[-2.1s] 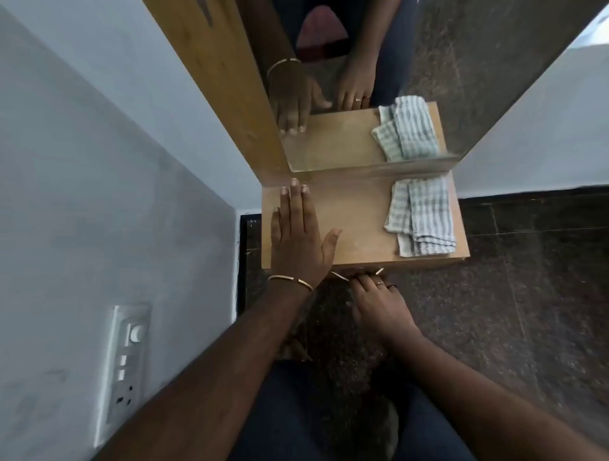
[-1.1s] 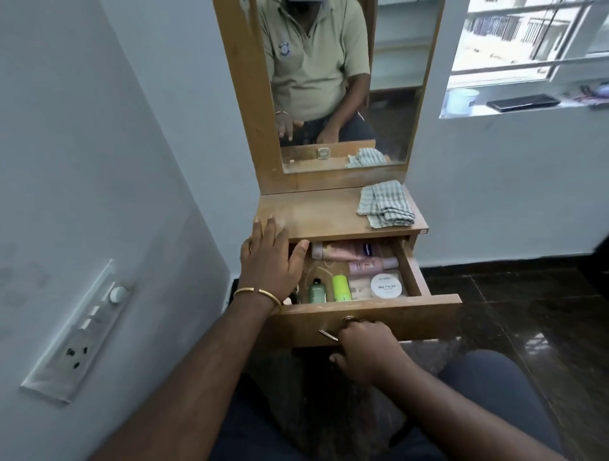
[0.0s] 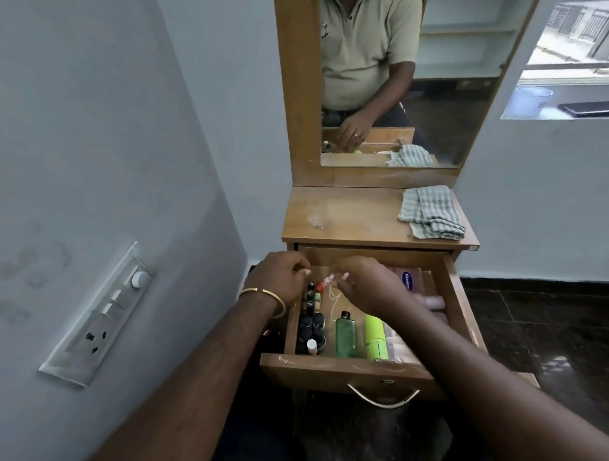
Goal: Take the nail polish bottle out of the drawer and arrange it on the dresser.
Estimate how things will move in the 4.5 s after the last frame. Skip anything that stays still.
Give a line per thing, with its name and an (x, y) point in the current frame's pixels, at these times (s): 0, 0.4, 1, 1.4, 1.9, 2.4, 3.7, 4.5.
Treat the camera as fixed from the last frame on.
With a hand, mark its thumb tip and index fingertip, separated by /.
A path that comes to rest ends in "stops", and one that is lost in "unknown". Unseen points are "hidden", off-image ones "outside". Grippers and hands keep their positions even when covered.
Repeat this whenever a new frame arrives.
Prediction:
green nail polish bottle: (311, 296) (315, 296) (310, 245) (299, 247) (302, 219) (313, 213) (314, 183) (314, 178)
yellow nail polish bottle: (310, 307) (310, 307) (310, 307) (314, 302) (334, 244) (332, 217) (331, 183) (331, 178)
left hand: (307, 269)/(310, 268) (297, 268)/(303, 271) (310, 252)/(311, 239) (297, 252)/(297, 239) (302, 222)/(301, 210) (315, 211)/(311, 202) (317, 185)/(308, 169) (309, 260)/(304, 247)
right hand: (338, 280)/(328, 271) (315, 285)/(302, 280) (326, 244)/(322, 222) (315, 291)/(303, 284) (340, 228)/(335, 217) (335, 200)/(326, 189) (336, 185)/(336, 172) (315, 283)/(318, 280)

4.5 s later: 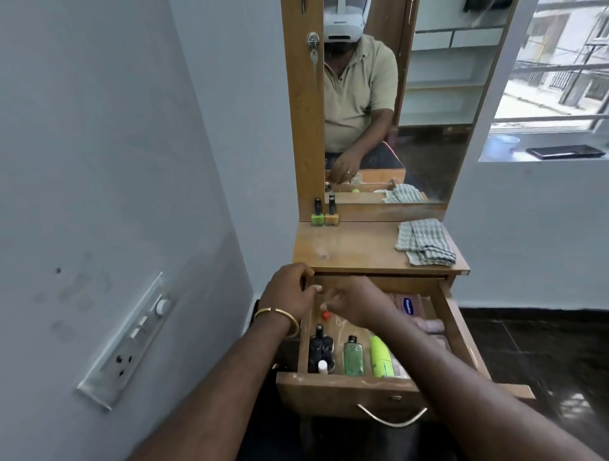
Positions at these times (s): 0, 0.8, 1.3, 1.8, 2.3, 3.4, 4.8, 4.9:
beige nail polish bottle: (320, 335) (331, 297) (315, 283) (316, 270) (319, 231) (319, 220) stops
clear nail polish bottle with black cap: (327, 344) (327, 344) (327, 344) (330, 323) (337, 232) (332, 221) stops
glitter nail polish bottle: (316, 346) (316, 346) (316, 346) (316, 346) (316, 346) (316, 346) (321, 338) (324, 327)
left hand: (318, 285)/(313, 274) (333, 311)/(331, 293) (320, 295)/(315, 282) (319, 279)/(318, 267) (323, 237)/(316, 223) (323, 227)/(314, 216) (310, 305)/(315, 295) (315, 312)/(321, 296)
right hand: (324, 306)/(326, 304) (337, 281)/(332, 285) (342, 336)/(326, 323) (335, 326)/(328, 318) (334, 233)/(336, 223) (329, 227)/(334, 207) (322, 335)/(321, 330) (326, 322)/(325, 321)

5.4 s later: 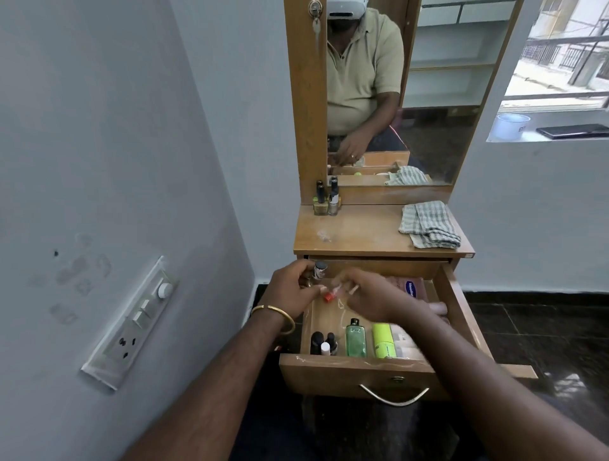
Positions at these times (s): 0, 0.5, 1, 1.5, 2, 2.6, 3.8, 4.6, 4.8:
glitter nail polish bottle: (319, 273) (317, 266) (316, 221) (323, 211) stops
lavender nail polish bottle: (331, 341) (334, 340) (338, 224) (332, 215) stops
brown nail polish bottle with wide black cap: (317, 341) (317, 341) (317, 341) (317, 341) (317, 341) (317, 341) (326, 314) (314, 271) (314, 268)
left hand: (326, 289)/(321, 271) (324, 281)/(315, 262) (322, 235)/(315, 225) (329, 222)/(318, 211) (327, 217)/(313, 207) (325, 235)/(309, 210) (316, 298)/(320, 285) (321, 286)/(312, 271) (321, 281)/(312, 267)
right hand: (347, 299)/(332, 287) (336, 343)/(329, 334) (337, 224)/(336, 216) (332, 214)/(335, 201) (332, 208)/(339, 196) (332, 230)/(342, 209) (327, 305)/(333, 314) (328, 352)/(321, 343) (326, 349)/(321, 345)

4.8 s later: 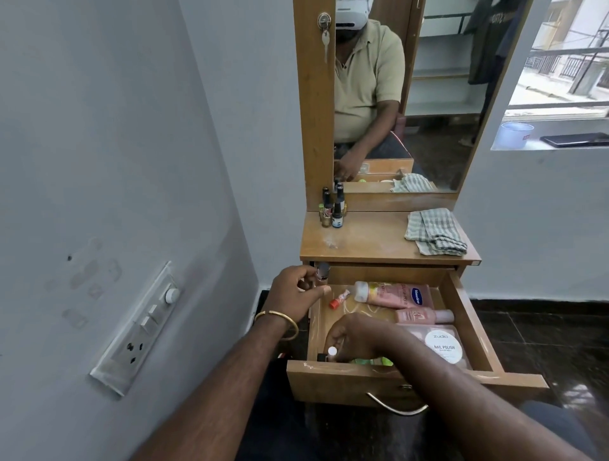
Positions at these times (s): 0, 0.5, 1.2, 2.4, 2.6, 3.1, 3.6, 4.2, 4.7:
brown nail polish bottle with wide black cap: (321, 275) (322, 241) (326, 233) (326, 223) stops
dark nail polish bottle with white cap: (332, 354) (350, 241) (338, 233) (337, 219) stops
small nail polish bottle with square black cap: (322, 357) (322, 357) (322, 357) (322, 357) (322, 357) (322, 354) (329, 301) (321, 274) (323, 269)
left hand: (328, 288)/(319, 273) (331, 249)/(320, 245) (334, 242)/(324, 231) (330, 238)/(316, 221) (325, 256)/(313, 239) (322, 294)/(312, 276) (323, 299)/(330, 286) (321, 281)/(319, 266) (323, 277)/(321, 264)
right hand: (333, 357)/(328, 352) (351, 237)/(348, 223) (340, 244)/(342, 224) (335, 243)/(342, 226) (331, 273)/(337, 253) (323, 357)/(327, 344) (333, 301)/(340, 308) (350, 285)/(335, 276) (346, 297)/(339, 290)

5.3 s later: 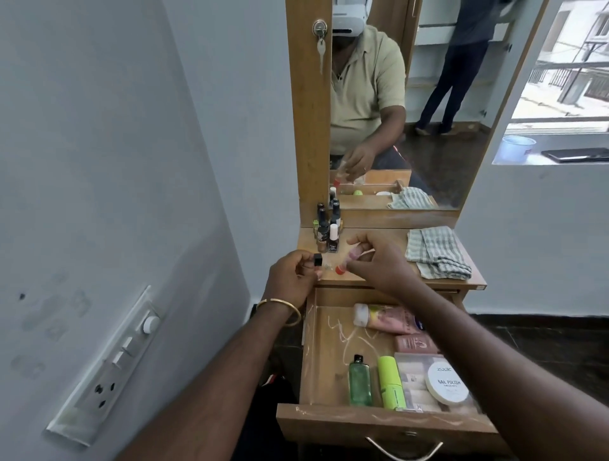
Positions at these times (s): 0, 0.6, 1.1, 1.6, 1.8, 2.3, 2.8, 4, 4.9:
small nail polish bottle with square black cap: (318, 264) (324, 251) (324, 245) (324, 247) (324, 245) (324, 245) (324, 245) hidden hidden
pink lip balm tube with red end: (348, 259) (333, 246) (332, 244) (333, 241) (333, 236) stops
clear green bottle with black cap: (360, 381) (360, 381) (360, 381) (360, 381) (360, 381) (360, 381) (361, 383) (330, 257) (327, 252)
left hand: (320, 272)/(314, 260) (324, 259)/(320, 247) (325, 254)/(319, 241) (324, 259)/(319, 245) (323, 254)/(318, 244) (332, 296)/(329, 288) (341, 320)/(337, 312) (327, 265)/(320, 248) (325, 260)/(317, 246)
right hand: (346, 267)/(348, 246) (331, 264)/(333, 248) (333, 258)/(338, 243) (334, 260)/(341, 245) (341, 260)/(346, 243) (354, 328)/(358, 314) (347, 371)/(356, 346) (330, 258)/(335, 237) (330, 253)/(333, 236)

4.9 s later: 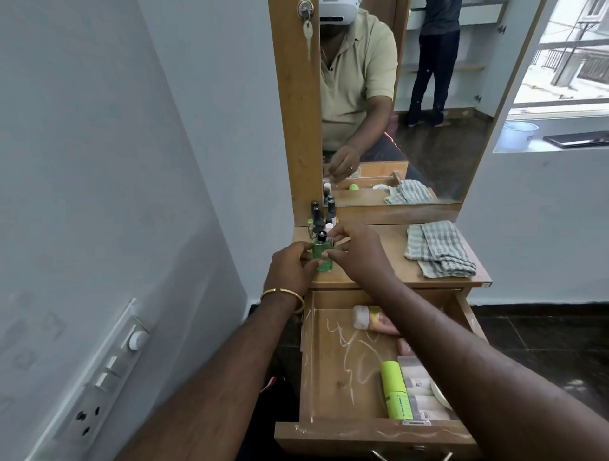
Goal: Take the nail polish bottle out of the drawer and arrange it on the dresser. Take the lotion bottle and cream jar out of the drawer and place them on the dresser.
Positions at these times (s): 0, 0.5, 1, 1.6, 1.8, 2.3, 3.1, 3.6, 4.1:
neon lime cylindrical bottle: (396, 391) (396, 391) (396, 387) (366, 236) (353, 223) (348, 215) stops
pink lotion bottle with pale cap: (404, 347) (404, 347) (404, 347) (404, 347) (404, 347) (404, 347) (404, 347) (404, 347) (420, 343)
left hand: (321, 262)/(312, 247) (334, 295)/(319, 278) (343, 292)/(332, 279) (302, 256)/(309, 259) (302, 256)/(309, 260) (300, 258)/(307, 265) (373, 329)/(371, 327) (409, 351)/(403, 342) (417, 353)/(412, 338)
right hand: (326, 255)/(328, 237) (377, 359)/(380, 345) (376, 386)/(378, 339) (359, 245)/(369, 220) (346, 228)/(353, 206) (345, 228)/(355, 203) (432, 332)/(420, 324) (437, 336)/(425, 330) (433, 348)/(417, 318)

